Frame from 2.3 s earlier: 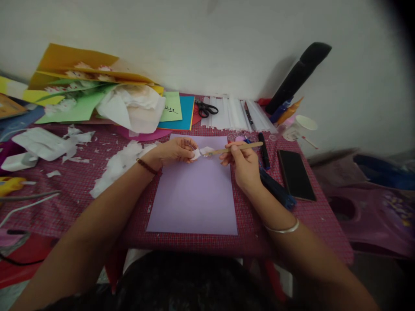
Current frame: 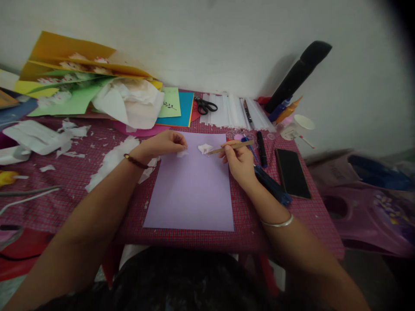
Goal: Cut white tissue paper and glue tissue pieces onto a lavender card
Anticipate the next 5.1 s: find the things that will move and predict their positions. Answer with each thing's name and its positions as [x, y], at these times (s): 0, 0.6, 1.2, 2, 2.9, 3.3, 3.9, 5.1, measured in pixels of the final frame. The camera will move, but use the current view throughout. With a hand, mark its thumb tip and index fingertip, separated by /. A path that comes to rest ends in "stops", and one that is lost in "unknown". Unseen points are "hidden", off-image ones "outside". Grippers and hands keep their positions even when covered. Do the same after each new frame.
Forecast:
long metal tweezers: [230, 148] [225, 147] [230, 147] [233, 145] [220, 152] [212, 159] [225, 148] [223, 152]
small white tissue square: [183, 153] [186, 158] [194, 159] [205, 147] [205, 148] [203, 149] hidden hidden
small white tissue square: hidden [182, 167] [179, 175] stops
left hand: [185, 151]/[185, 151] [187, 155]/[187, 156] [194, 156]/[195, 158] [201, 150]/[203, 144] [202, 146]/[203, 141] [199, 144]/[200, 140] [182, 163]/[185, 160] [178, 174]/[188, 168]
right hand: [225, 145]/[222, 148] [219, 145]/[215, 147] [225, 143]/[222, 147] [229, 141]/[223, 144] [212, 152]/[207, 152] [209, 158]/[204, 159] [220, 148]/[216, 148] [217, 150]/[216, 153]

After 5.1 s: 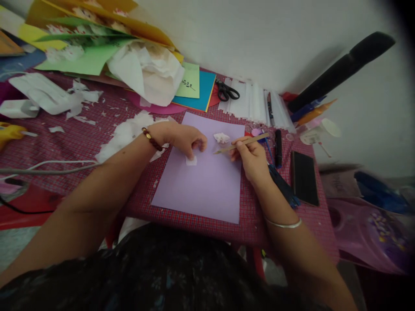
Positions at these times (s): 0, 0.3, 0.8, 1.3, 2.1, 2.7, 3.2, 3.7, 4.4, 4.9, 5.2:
long metal tweezers: [242, 143] [247, 142] [254, 139] [250, 137] [258, 136] [246, 139] [250, 141] stops
small white tissue square: [191, 161] [194, 161] [207, 138] [208, 145] [224, 138] [225, 138] hidden hidden hidden hidden hidden
small white tissue square: hidden hidden hidden hidden hidden hidden hidden hidden hidden [170, 103] [177, 107]
left hand: [190, 158]/[200, 154] [194, 160]/[193, 157] [207, 141]/[215, 130] [207, 145]/[207, 144] [219, 140]/[218, 138] [221, 134]/[218, 134] [217, 134]/[216, 135] [218, 136]/[212, 136] [174, 121]/[166, 120] [171, 107]/[169, 98] [180, 115]/[185, 101]
right hand: [236, 140]/[234, 144] [241, 137]/[239, 142] [249, 134]/[246, 138] [245, 132]/[243, 136] [254, 131]/[250, 134] [238, 139]/[233, 139] [243, 140]/[236, 140] [247, 134]/[243, 141] stops

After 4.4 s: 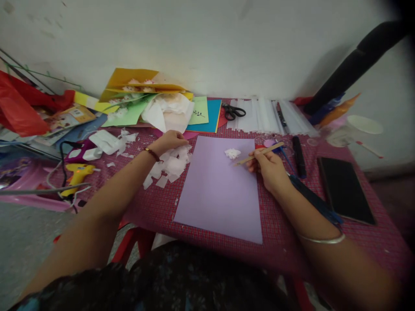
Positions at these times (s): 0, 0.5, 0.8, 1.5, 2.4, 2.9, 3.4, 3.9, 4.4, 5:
long metal tweezers: [259, 154] [260, 153] [261, 153] [261, 151] [267, 150] [258, 154] [240, 166] [270, 153] [258, 160] [243, 168]
small white tissue square: hidden [184, 133] [189, 136] [221, 140] [234, 153] [235, 152] [232, 153] [235, 156] [230, 167] [230, 155]
left hand: [189, 146]/[183, 146] [185, 136]/[182, 130] [192, 142]/[195, 130] [224, 143]/[220, 136] [229, 156]/[231, 151] [231, 154]/[231, 149] [226, 145]/[226, 145] [225, 146]/[226, 144] [226, 147]/[227, 147] [224, 153]/[229, 151]
right hand: [251, 148]/[251, 155] [251, 148]/[251, 154] [253, 147]/[252, 154] [252, 147]/[252, 150] [262, 145]/[259, 148] [250, 152]/[248, 154] [238, 166]/[233, 166] [265, 146]/[259, 152] [246, 158]/[246, 165] [239, 166]/[231, 166]

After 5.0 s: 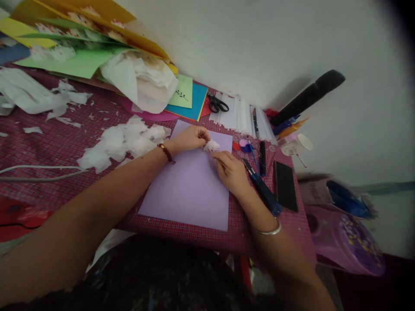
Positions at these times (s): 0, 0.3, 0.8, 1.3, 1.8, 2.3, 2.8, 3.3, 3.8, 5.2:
long metal tweezers: [220, 162] [218, 162] [216, 165] [240, 151] [237, 151] [238, 151] [238, 151] [238, 152] [238, 152] [234, 149]
small white tissue square: hidden hidden hidden hidden hidden hidden [153, 119] [154, 133] [148, 128] [211, 149]
left hand: [203, 144]/[209, 143] [202, 142]/[207, 141] [208, 148]/[210, 147] [209, 146]/[211, 147] [193, 108]/[192, 116] [160, 125]/[165, 125] [151, 115]/[148, 113] [151, 132]/[152, 129] [156, 124]/[149, 121] [208, 148]/[207, 148]
right hand: [217, 159]/[209, 158] [216, 159]/[210, 157] [214, 161]/[208, 160] [236, 147]/[231, 148] [233, 147]/[229, 150] [229, 146]/[225, 150] [228, 145]/[225, 150] [228, 146]/[225, 151] [228, 146]/[226, 151] [230, 145]/[225, 145]

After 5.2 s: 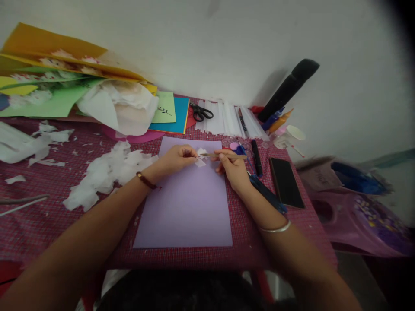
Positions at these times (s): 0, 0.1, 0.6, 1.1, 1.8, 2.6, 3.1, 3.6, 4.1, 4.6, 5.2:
long metal tweezers: [224, 156] [224, 156] [226, 159] [219, 163] [208, 176] [231, 157] [231, 158] [233, 157] [237, 155] [233, 153] [225, 153]
small white tissue square: hidden hidden hidden hidden hidden hidden hidden hidden [166, 146] [198, 150] [194, 152]
left hand: [197, 161]/[197, 161] [199, 161]/[199, 161] [199, 158]/[198, 154] [194, 152]/[197, 153] [196, 158]/[198, 159] [189, 142]/[192, 144] [207, 169]/[188, 172] unknown
right hand: [218, 154]/[215, 154] [218, 153]/[215, 153] [220, 155]/[216, 159] [215, 163]/[208, 163] [206, 174]/[199, 173] [227, 152]/[223, 156] [224, 154]/[221, 157] [224, 151]/[220, 156] [227, 146]/[223, 155] [222, 147]/[219, 155] [216, 147]/[215, 152]

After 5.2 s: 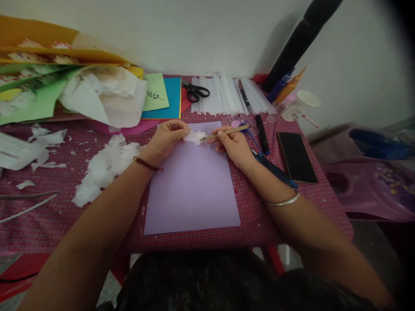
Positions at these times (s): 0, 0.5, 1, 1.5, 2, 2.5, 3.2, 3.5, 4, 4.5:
long metal tweezers: [226, 133] [236, 130] [242, 134] [224, 139] [215, 157] [236, 136] [233, 138] [233, 137] [233, 137] [238, 133]
small white tissue square: [191, 136] [204, 138] [205, 138] [204, 139] [202, 140] hidden hidden hidden hidden hidden
small white tissue square: hidden hidden hidden hidden hidden hidden hidden [124, 146] [125, 147] [180, 150]
left hand: [190, 133]/[187, 131] [199, 141]/[199, 132] [201, 140]/[201, 131] [201, 133]/[200, 130] [192, 129]/[192, 132] [193, 137]/[174, 150] [126, 155]/[139, 131] [125, 147]/[129, 130] [128, 147]/[131, 129] [176, 148]/[184, 127]
right hand: [215, 128]/[214, 134] [226, 123]/[223, 131] [231, 128]/[227, 136] [218, 138]/[212, 143] [213, 153]/[206, 154] [225, 131]/[223, 140] [222, 133]/[221, 141] [222, 133]/[220, 141] [221, 132]/[220, 141] [228, 127]/[225, 136]

